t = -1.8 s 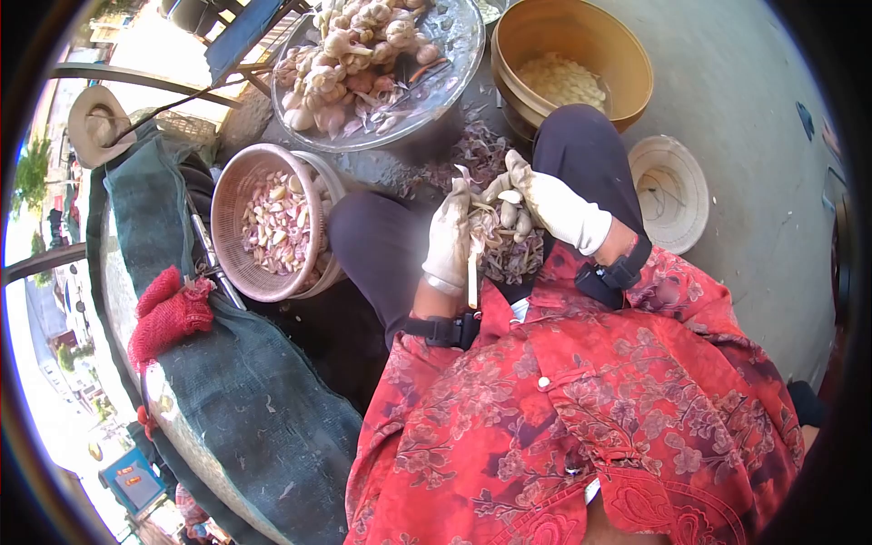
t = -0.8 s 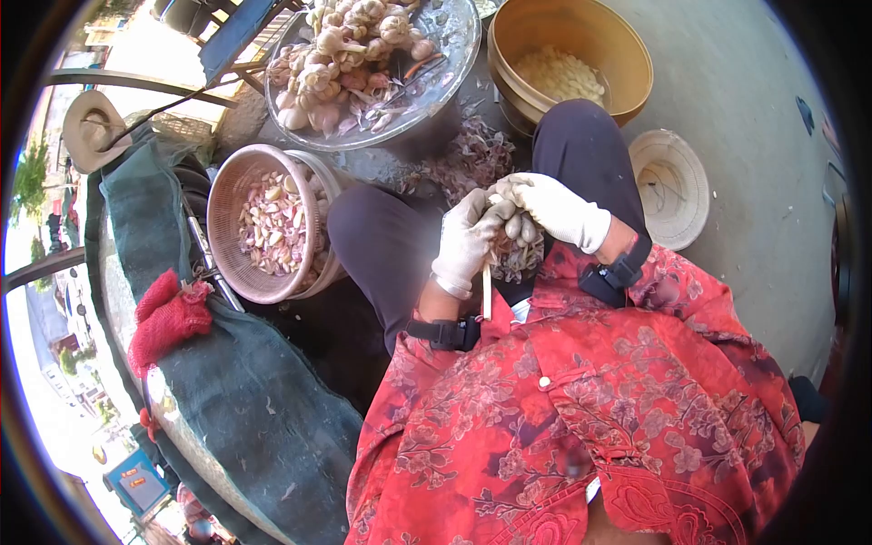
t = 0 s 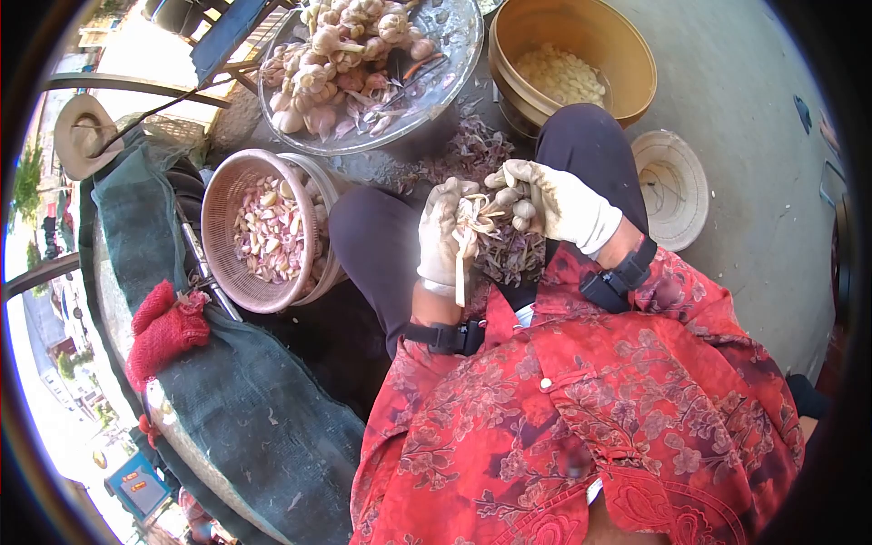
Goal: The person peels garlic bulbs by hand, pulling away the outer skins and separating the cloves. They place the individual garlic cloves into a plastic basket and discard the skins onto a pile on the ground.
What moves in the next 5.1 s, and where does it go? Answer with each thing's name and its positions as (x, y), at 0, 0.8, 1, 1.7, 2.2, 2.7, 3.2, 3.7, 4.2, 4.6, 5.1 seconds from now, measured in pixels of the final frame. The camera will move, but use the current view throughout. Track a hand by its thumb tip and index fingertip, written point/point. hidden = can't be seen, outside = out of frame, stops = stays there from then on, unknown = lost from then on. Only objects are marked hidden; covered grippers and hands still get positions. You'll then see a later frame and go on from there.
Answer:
partly peeled garlic bulb with long pale stalk: (471, 218) (459, 202) (459, 204) (458, 207) (458, 205) (454, 202) (457, 206) (491, 233) (490, 238) (493, 244) (477, 232)
left hand: (469, 195)/(467, 188) (435, 185)/(460, 180) (430, 186)/(455, 181) (431, 191)/(453, 182) (430, 189)/(453, 180) (428, 188)/(454, 182) (427, 188)/(443, 184) (493, 195)/(497, 197) (494, 204)/(491, 210) (500, 215)/(508, 201) (460, 194)/(472, 197)
right hand: (515, 168)/(499, 179) (480, 219)/(479, 214) (467, 233)/(474, 211) (471, 235)/(467, 222) (483, 213)/(471, 211) (473, 217)/(467, 206) (492, 191)/(485, 187) (512, 190)/(497, 187) (508, 192)/(496, 195) (495, 196)/(495, 203) (506, 183)/(493, 188)

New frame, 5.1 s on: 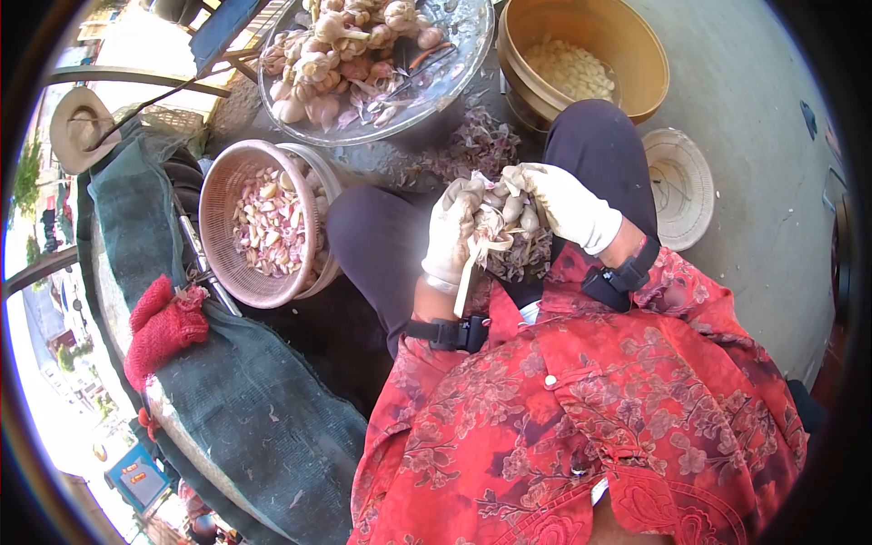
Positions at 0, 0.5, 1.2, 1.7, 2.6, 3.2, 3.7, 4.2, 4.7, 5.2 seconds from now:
partly peeled garlic bulb with long pale stalk: (485, 229) (487, 224) (494, 221) (475, 218) (466, 204) (464, 208) (466, 209) (474, 210) (474, 184) hidden
left hand: (469, 189)/(481, 193) (469, 187)/(480, 178) (491, 192)/(495, 186) (461, 187)/(471, 179) (445, 189)/(454, 181) (449, 192)/(455, 186) (451, 194)/(462, 185) (451, 186)/(459, 187) (454, 180)/(459, 177) (451, 170)/(461, 168)
right hand: (516, 178)/(501, 183) (520, 160)/(505, 162) (510, 176)/(503, 171) (513, 163)/(494, 164) (476, 223)/(465, 197) (480, 225)/(479, 205) (481, 222)/(480, 211) (503, 50)/(497, 66) outside (409, 25)/outside

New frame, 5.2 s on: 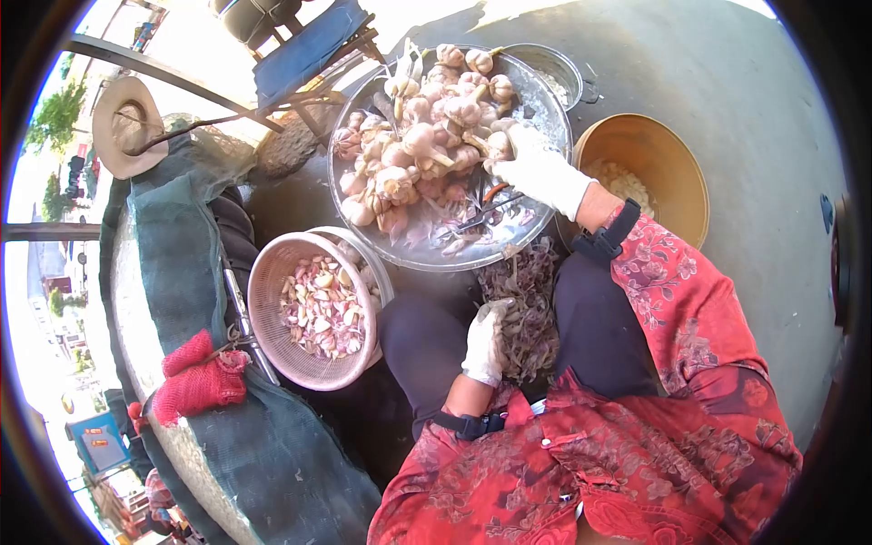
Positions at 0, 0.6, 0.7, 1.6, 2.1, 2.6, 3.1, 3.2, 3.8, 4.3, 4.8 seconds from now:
pinkish whole garlic bulb with short stem: (497, 147) (503, 287) (493, 291) (473, 293) (465, 312) (468, 337) (491, 349) (492, 350) (509, 361) (518, 363) (507, 353)
orange-handled scissors: (490, 204) (490, 204) (490, 204) (490, 204) (497, 212) (543, 354) (534, 343) (535, 346) hidden hidden hidden
left hand: (501, 304)/(508, 300) (493, 306)/(464, 268) (505, 311)/(463, 262) (477, 298)/(468, 267) (445, 302)/(466, 286) (433, 318)/(474, 314) (463, 327)/(499, 329) (464, 328)/(500, 332) (492, 329)/(511, 340) (503, 336)/(526, 346) (489, 330)/(513, 331)
right hand: (495, 165)/(502, 132) (511, 295)/(485, 275) (502, 296)/(479, 283) (474, 226)/(473, 221) (479, 180)/(471, 164) (516, 331)/(507, 327) (533, 349)/(524, 340) (533, 350)/(524, 342) (531, 370)/(530, 353) (526, 377)/(520, 364) (518, 400)/(521, 381)

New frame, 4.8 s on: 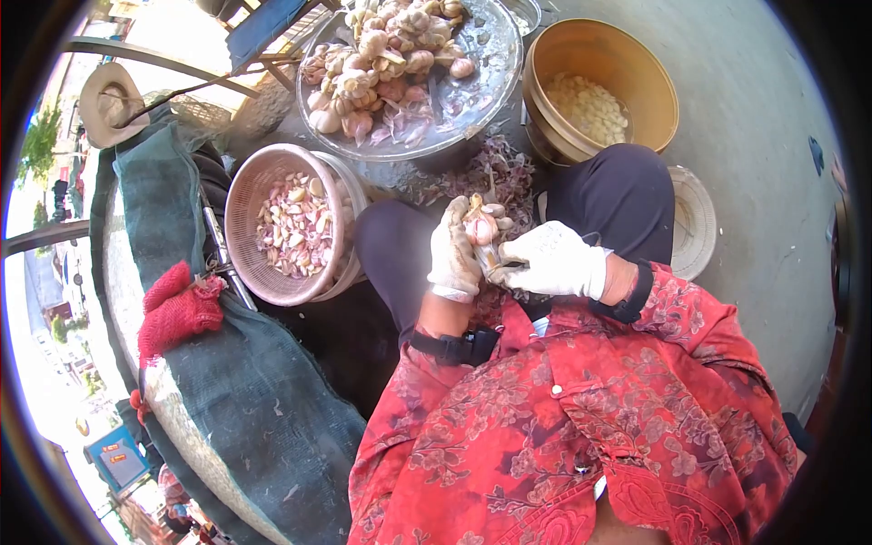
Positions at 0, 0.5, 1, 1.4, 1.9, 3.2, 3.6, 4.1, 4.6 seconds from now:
left hand: (456, 197)/(482, 199) (445, 195)/(483, 206) (456, 195)/(486, 219) (465, 199)/(495, 213) (477, 195)/(509, 212) (479, 213)/(482, 205) (471, 192)/(504, 198) (451, 199)/(484, 202) (470, 203)/(486, 203)
right hand: (499, 273)/(500, 257) (515, 221)/(514, 213) (515, 232)/(515, 227) (502, 247)/(505, 240) (503, 233)/(511, 240) (504, 243)/(509, 238) (507, 222)/(508, 237) (509, 229)/(521, 224) (503, 238)/(510, 230)

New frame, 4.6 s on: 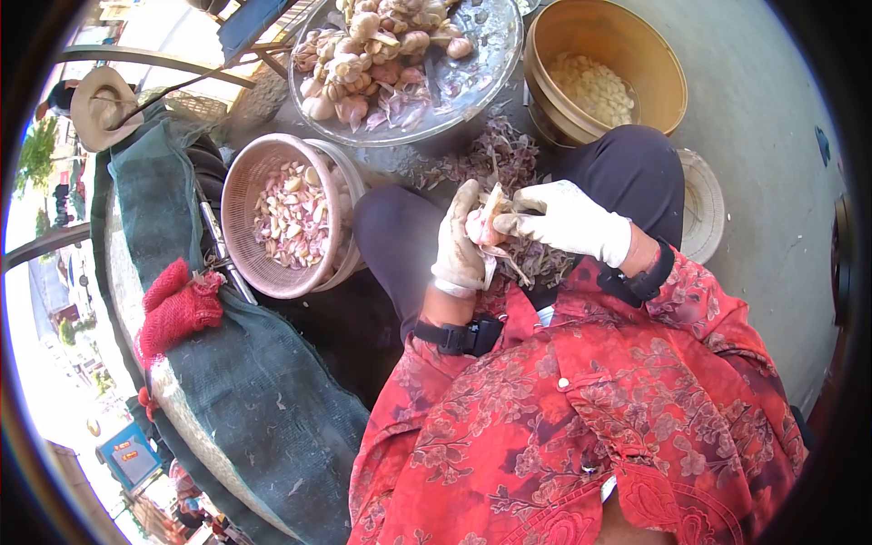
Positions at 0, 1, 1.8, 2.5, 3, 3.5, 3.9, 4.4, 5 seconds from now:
pinkish whole garlic bulb with short stem: (486, 226) (502, 214) (477, 219) (481, 220) (491, 223) (487, 222) (482, 221) (484, 221) (490, 221)
left hand: (469, 189)/(486, 189) (480, 193)/(501, 186) (448, 184)/(483, 188) (451, 180)/(486, 189) (460, 189)/(485, 192) (461, 188)/(492, 193) (452, 185)/(486, 195) (453, 183)/(484, 192) (460, 185)/(489, 191)
right hand: (504, 225)/(511, 217) (506, 224)/(504, 220) (515, 222)/(516, 226) (514, 217)/(512, 224) (505, 224)/(495, 227) (499, 247)/(513, 247) (512, 220)/(510, 223) (507, 221)/(503, 224) (496, 229)/(510, 229)

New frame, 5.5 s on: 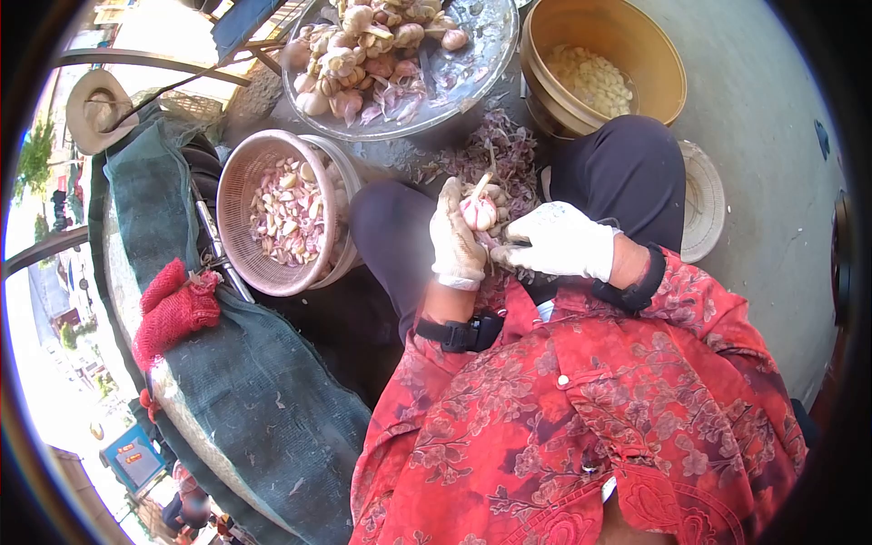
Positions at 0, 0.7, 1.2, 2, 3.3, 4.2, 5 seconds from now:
pinkish whole garlic bulb with short stem: (478, 211) (486, 209) (487, 208) (485, 201) (490, 197) (484, 202) (482, 200)
left hand: (448, 178)/(487, 186) (458, 177)/(489, 183) (459, 179)/(487, 187) (454, 175)/(489, 174) (477, 189)/(483, 177) (453, 179)/(483, 182) (443, 177)/(472, 176)
right hand: (501, 254)/(529, 250) (509, 209)/(500, 218) (502, 209)/(503, 228) (500, 252)/(516, 243) (503, 200)/(501, 222) (500, 256)/(514, 246) (503, 205)/(504, 221)

